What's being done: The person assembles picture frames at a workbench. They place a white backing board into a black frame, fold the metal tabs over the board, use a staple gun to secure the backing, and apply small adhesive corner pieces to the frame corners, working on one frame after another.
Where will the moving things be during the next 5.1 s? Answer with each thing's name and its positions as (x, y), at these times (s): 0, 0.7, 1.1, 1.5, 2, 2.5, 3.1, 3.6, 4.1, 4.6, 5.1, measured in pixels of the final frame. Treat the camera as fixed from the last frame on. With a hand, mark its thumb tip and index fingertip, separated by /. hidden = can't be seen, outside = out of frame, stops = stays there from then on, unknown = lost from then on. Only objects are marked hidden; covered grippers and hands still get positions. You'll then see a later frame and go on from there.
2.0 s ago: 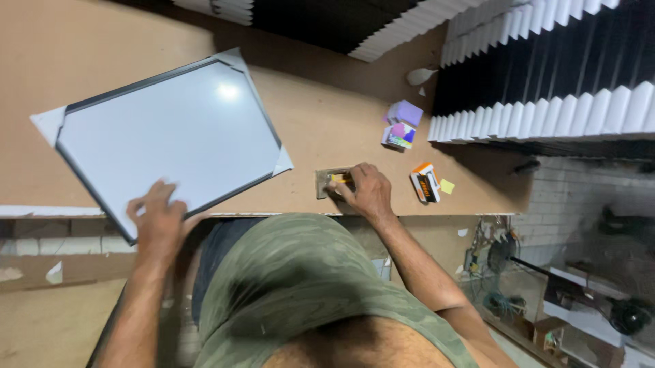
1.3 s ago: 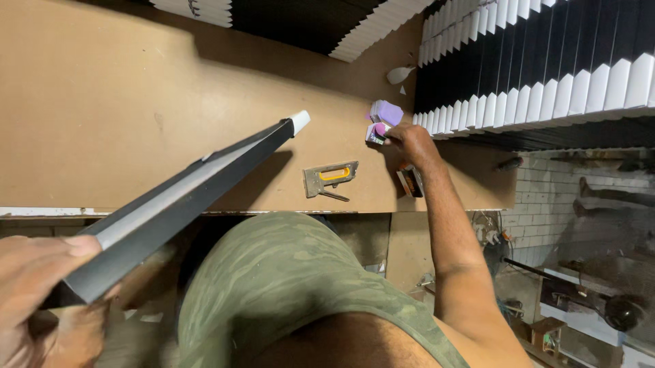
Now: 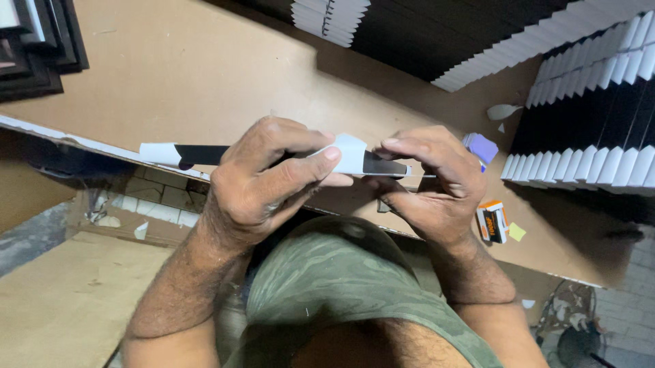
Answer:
black picture frame with white orchid print: (281, 164) (320, 153) (287, 140) (281, 142) (284, 142) (292, 134) outside outside outside stops
metal staple gun with yellow grip: (387, 202) (387, 202) (402, 202) (385, 195) (380, 193) (418, 192) (427, 199) stops
white cardboard corner protector: (348, 156) (456, 150) (390, 185) (377, 183) (375, 185) (383, 180) outside outside outside outside hidden
left hand: (348, 182)/(341, 155) (358, 141)/(356, 117) (376, 191)/(369, 188) (370, 192)/(367, 183) (370, 196)/(368, 181) (303, 211)/(304, 202) outside outside outside outside outside
right hand: (379, 178)/(390, 147) (427, 153)/(427, 153) (402, 222)/(409, 201) (382, 203)/(393, 201) (371, 198)/(387, 197) (413, 202)/(432, 192) (280, 126)/(310, 88) (249, 129)/(298, 64) stops

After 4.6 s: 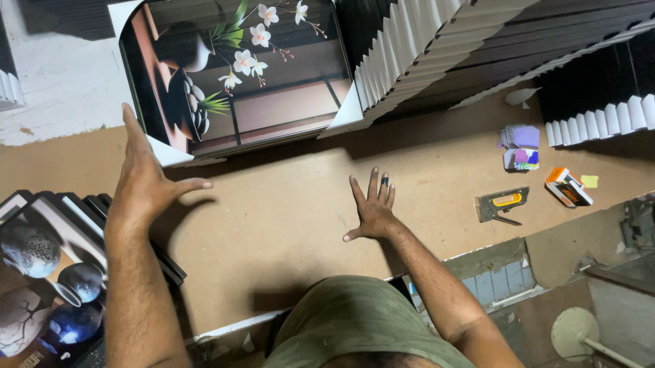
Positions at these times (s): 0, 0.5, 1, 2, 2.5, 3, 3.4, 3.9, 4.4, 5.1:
black picture frame with white orchid print: (241, 74) (239, 70) (250, 89) stops
black picture frame with vases print: (46, 286) (46, 286) (46, 286) outside (255, 336) (402, 272) (476, 289) (522, 277) (562, 295) (583, 291)
white cardboard corner protector: (123, 14) hidden hidden (55, 95) hidden hidden hidden hidden hidden hidden
white cardboard corner protector: hidden hidden hidden hidden hidden hidden (584, 172) (578, 167) (534, 203) (542, 227)
left hand: (204, 175)/(114, 102) (194, 162)/(114, 101) (313, 152)/(297, 152) (125, 316)/(123, 314) (320, 312)/(300, 306) outside (418, 231)/(401, 222) (452, 223)/(434, 228) (517, 238)/(507, 215) (502, 228)/(514, 212)
right hand: (344, 244)/(351, 174) (344, 247)/(350, 175) (337, 253)/(346, 173) (308, 237)/(318, 186) (309, 237)/(304, 230) (446, 220)/(442, 222) (500, 220)/(509, 185) (568, 162)/(563, 159) (520, 212)/(518, 204) (493, 227)/(495, 211)

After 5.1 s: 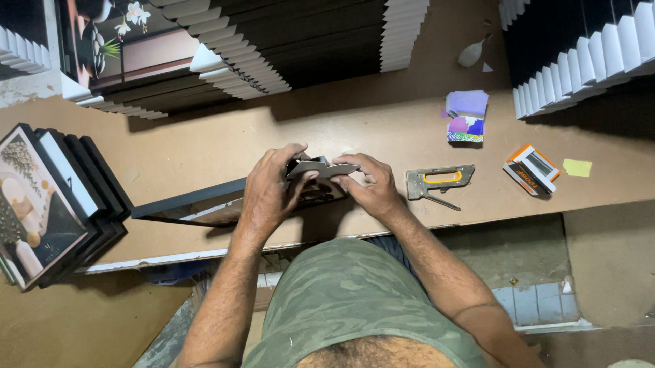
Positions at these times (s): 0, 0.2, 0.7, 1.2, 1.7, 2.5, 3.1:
black picture frame with vases print: (235, 202) (236, 201) (241, 207) (242, 221) (286, 211) (287, 218) (281, 220)
metal staple gun with yellow grip: (439, 181) (439, 181) (439, 181) (439, 181) (432, 187) (412, 187) (447, 179)
white cardboard corner protector: (324, 168) (322, 164) (327, 175) (322, 172) (364, 186) (361, 194) (375, 153)
left hand: (314, 173)/(300, 149) (308, 176)/(305, 162) (316, 188)/(311, 170) (326, 192)/(318, 175) (379, 193)/(372, 187) (373, 210)/(358, 193) (290, 304)/(284, 297)
right hand: (337, 180)/(337, 163) (336, 179)/(335, 161) (318, 162)/(312, 174) (383, 182)/(389, 164) (427, 195)/(436, 184) (396, 199)/(415, 189) (476, 137)/(473, 120)

